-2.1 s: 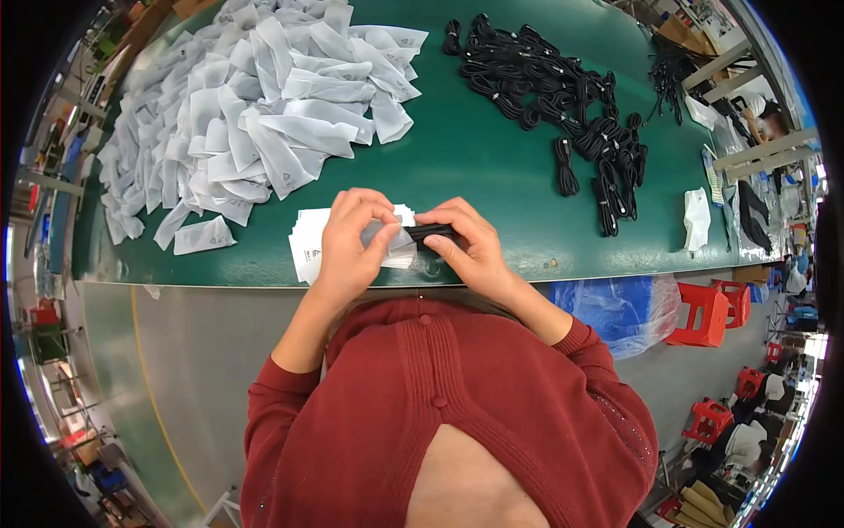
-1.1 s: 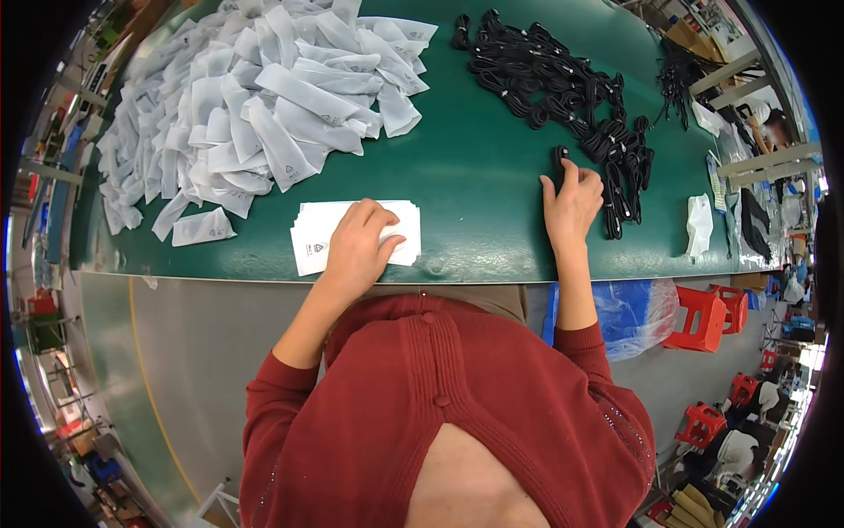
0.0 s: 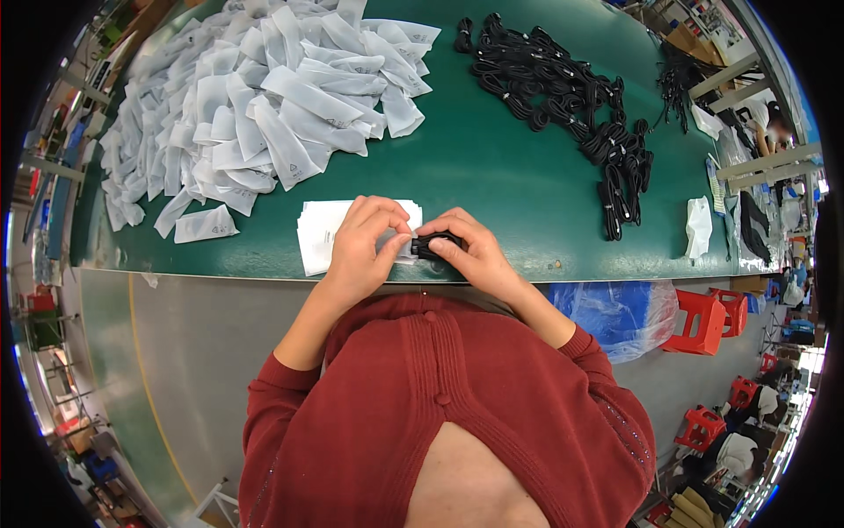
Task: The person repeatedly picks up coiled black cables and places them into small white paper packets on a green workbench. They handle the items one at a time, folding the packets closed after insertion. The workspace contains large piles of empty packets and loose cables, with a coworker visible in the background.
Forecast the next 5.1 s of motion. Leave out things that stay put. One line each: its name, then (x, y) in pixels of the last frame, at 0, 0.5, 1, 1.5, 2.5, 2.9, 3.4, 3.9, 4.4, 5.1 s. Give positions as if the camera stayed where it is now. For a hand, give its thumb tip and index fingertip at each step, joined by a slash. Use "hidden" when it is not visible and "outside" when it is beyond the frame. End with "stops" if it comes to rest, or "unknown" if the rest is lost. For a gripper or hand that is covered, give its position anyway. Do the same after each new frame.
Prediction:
coiled black cable: (609, 213) (608, 206) (563, 194) (437, 236) hidden hidden hidden hidden hidden hidden
coiled black cable: hidden hidden (619, 197) (619, 197) (619, 197) (606, 193) (580, 186) (453, 209) (442, 228) (433, 244)
white paper packet: (369, 240) (304, 124) (316, 159) (316, 159) (316, 159) hidden hidden hidden hidden hidden
white paper packet: hidden (359, 234) (361, 235) (366, 237) (389, 199) (356, 188) (320, 176) stops
left hand: (401, 235)/(400, 232) (245, 100)/(237, 84) (404, 230)/(399, 228) (395, 227)/(392, 225) (379, 186)/(385, 188) (361, 166)/(357, 149) (397, 229)/(392, 230) (395, 237)/(393, 227) (397, 230)/(394, 226) (404, 239)/(400, 234)
right hand: (434, 244)/(425, 222) (594, 201)/(613, 190) (563, 198)/(572, 187) (449, 243)/(439, 222) (444, 224)/(454, 187) (578, 188)/(591, 185) (579, 186)/(586, 174) (454, 222)/(454, 188) (451, 241)/(439, 211) (435, 244)/(427, 233)

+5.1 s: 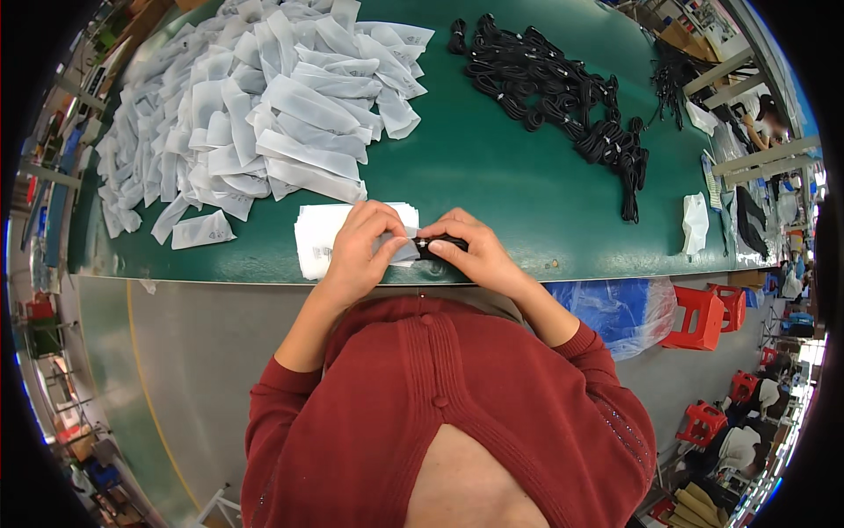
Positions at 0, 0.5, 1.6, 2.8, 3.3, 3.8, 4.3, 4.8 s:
coiled black cable: (430, 246) (432, 221) hidden hidden hidden hidden hidden hidden
coiled black cable: (629, 197) (629, 197) (450, 221) (428, 253) (406, 239) (411, 204) hidden hidden
white paper packet: (369, 244) (399, 233) hidden hidden hidden hidden hidden hidden
white paper packet: hidden hidden (359, 240) (362, 241) (367, 228) (398, 210) (320, 85) (320, 85)
left hand: (401, 241)/(397, 237) (411, 217)/(407, 213) (399, 235)/(392, 230) (396, 241)/(393, 237) (393, 231)/(389, 228) (390, 176)/(395, 182) (384, 216)/(380, 200) (400, 237)/(397, 234)
right hand: (432, 246)/(424, 235) (427, 229)/(442, 198) (461, 228)/(461, 208) (432, 265)/(430, 246) (419, 254)/(419, 240) (435, 231)/(437, 204) (623, 185)/(638, 178) (630, 171)/(647, 169)

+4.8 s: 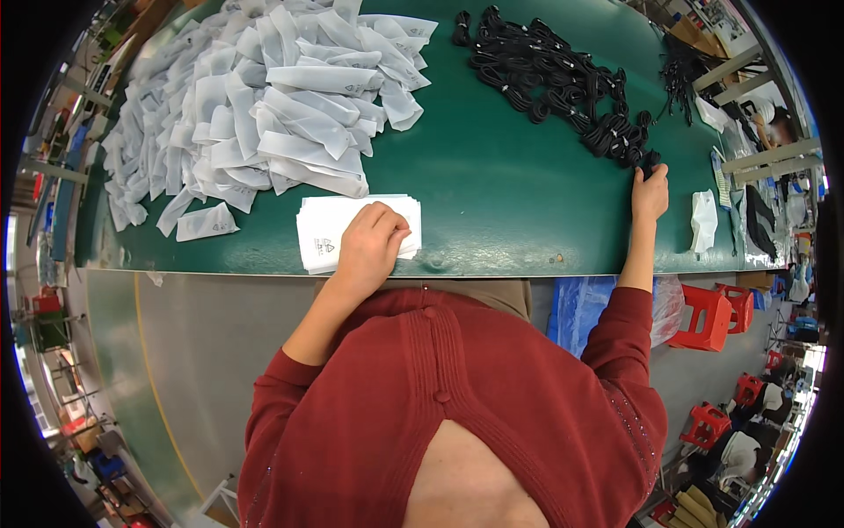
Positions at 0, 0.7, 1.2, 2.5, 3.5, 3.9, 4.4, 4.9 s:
coiled black cable: (650, 165) (454, 221) (448, 244) hidden hidden hidden hidden hidden
coiled black cable: hidden hidden hidden (539, 144) (448, 238) hidden hidden hidden
coiled black cable: hidden hidden hidden (563, 134) (563, 136) (563, 136) (527, 152) (442, 227)
white paper packet: (360, 232) (364, 231) (370, 236) (308, 123) (308, 123) hidden hidden hidden
white paper packet: hidden hidden hidden (364, 231) (377, 233) (350, 144) (316, 107) (316, 107)
left hand: (402, 229)/(399, 227) (395, 220)/(390, 217) (405, 230)/(402, 226) (414, 235)/(407, 224) (412, 240)/(409, 237) (312, 121)/(321, 111) (405, 231)/(401, 221) (396, 223)/(392, 221)
right hand: (638, 166)/(655, 164) (479, 239)/(473, 223) (464, 248)/(457, 231) (542, 158)/(551, 142) (452, 223)/(448, 229) (506, 150)/(514, 117) (528, 161)/(530, 145) (449, 238)/(442, 210)

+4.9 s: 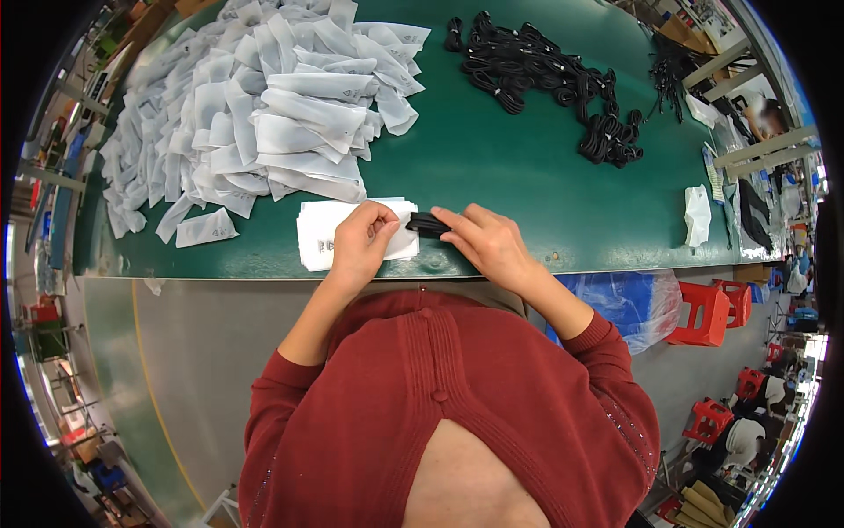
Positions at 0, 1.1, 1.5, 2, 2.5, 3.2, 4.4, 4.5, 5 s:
coiled black cable: (592, 140) (596, 140) (574, 147) (561, 161) (462, 220) (437, 244) hidden hidden hidden
coiled black cable: hidden hidden (584, 146) (580, 158) (579, 162) (579, 162) (582, 162) (569, 158) (449, 223)
white paper packet: (363, 234) (318, 108) (317, 109) (317, 109) (317, 109) (317, 109) hidden hidden hidden
white paper packet: hidden (359, 232) (359, 234) (361, 234) (362, 234) (364, 229) (279, 83) stops
left hand: (394, 226)/(390, 224) (295, 109)/(292, 94) (404, 236)/(400, 229) (391, 228)/(387, 226) (392, 225)/(388, 223) (399, 233)/(398, 229) (367, 191)/(364, 174) (404, 232)/(402, 217) (396, 230)/(392, 229)
right hand: (446, 239)/(438, 211) (575, 149)/(594, 140) (575, 161)/(588, 156) (561, 181)/(571, 174) (488, 221)/(481, 219) (452, 223)/(444, 236) (570, 167)/(587, 159) (565, 168)/(575, 162) (475, 230)/(469, 214)

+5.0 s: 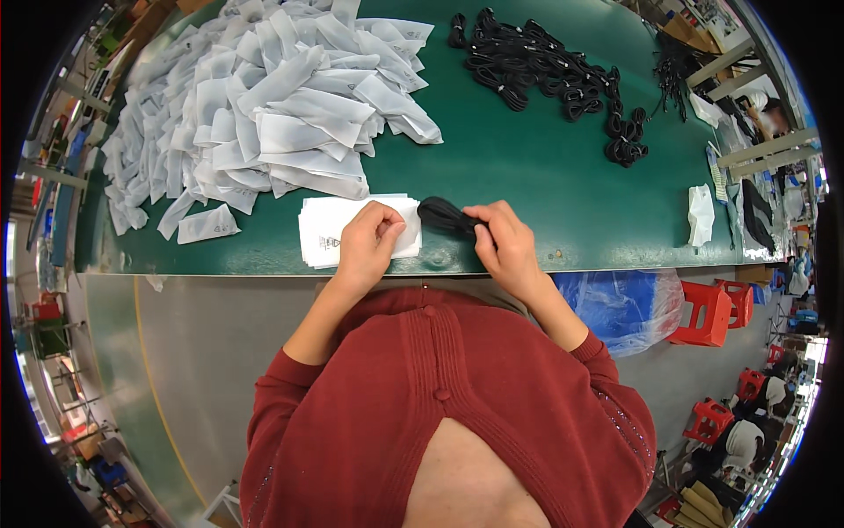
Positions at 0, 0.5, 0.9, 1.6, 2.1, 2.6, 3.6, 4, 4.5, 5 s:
coiled black cable: (452, 219) (439, 241) hidden hidden hidden hidden hidden hidden hidden hidden
coiled black cable: hidden hidden hidden (498, 77) (516, 109) (547, 128) (445, 235) (448, 224) (439, 233) (433, 231)
white paper packet: (364, 230) (378, 237) (330, 138) hidden hidden hidden hidden hidden hidden hidden
pile of white packets: (257, 107) (257, 107) (257, 107) (248, 102) (243, 94) (251, 97) stops
left hand: (398, 226)/(394, 226) (411, 236)/(408, 234) (289, 118)/(298, 110) (346, 137)/(347, 128) (288, 126)/(286, 119) (357, 192)/(353, 181) (396, 224)/(393, 222) (396, 224)/(393, 222) (400, 223)/(397, 221) (407, 228)/(404, 225)
right hand: (478, 226)/(472, 211) (449, 228)/(444, 220) (458, 167)/(459, 144) (495, 87)/(512, 66) (518, 122)/(534, 102) (543, 123)/(560, 112) (463, 234)/(452, 238) (456, 224)/(455, 225) (449, 244)/(445, 229) (442, 229)/(442, 215)

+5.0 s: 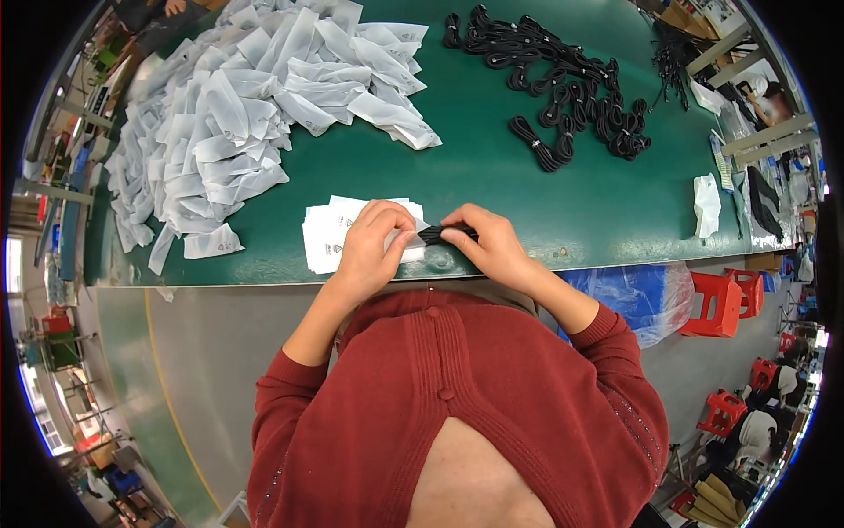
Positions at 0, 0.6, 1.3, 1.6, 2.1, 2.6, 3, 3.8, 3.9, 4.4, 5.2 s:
coiled black cable: (534, 144) (534, 144) (461, 209) (446, 234) (445, 236) hidden hidden hidden hidden hidden hidden
coiled black cable: (564, 140) (564, 140) (564, 140) (564, 140) (564, 140) (561, 124) (513, 169) (440, 234) (438, 238) (437, 241) hidden
coiled black cable: hidden hidden (549, 106) (549, 106) (549, 106) (549, 106) (549, 106) (549, 106) (549, 106) (549, 106) (538, 123)
white paper packet: (373, 231) (371, 179) (309, 133) (309, 133) (309, 133) hidden hidden hidden hidden hidden hidden
white paper packet: hidden (373, 236) (363, 238) (366, 237) (380, 234) (293, 116) (307, 128) stops
white paper packet: hidden hidden hidden hidden hidden (361, 237) (361, 237) (365, 237) (365, 237) (378, 239) (282, 156)
left hand: (410, 233)/(406, 230) (339, 156)/(344, 156) (407, 235)/(402, 231) (400, 229)/(396, 227) (417, 232)/(414, 229) (260, 106)/(246, 97) (413, 241)/(407, 232) (391, 231)/(389, 229) (393, 231)/(390, 229) (409, 235)/(404, 232) (406, 236)/(406, 227)
right hand: (445, 233)/(444, 219) (451, 196)/(453, 161) (473, 219)/(468, 201) (461, 246)/(451, 227) (442, 228)/(443, 226) (564, 136)/(581, 124) (530, 171)/(522, 164) (456, 243)/(442, 219) (456, 245)/(439, 223) (441, 237)/(435, 217) (537, 135)/(547, 120)

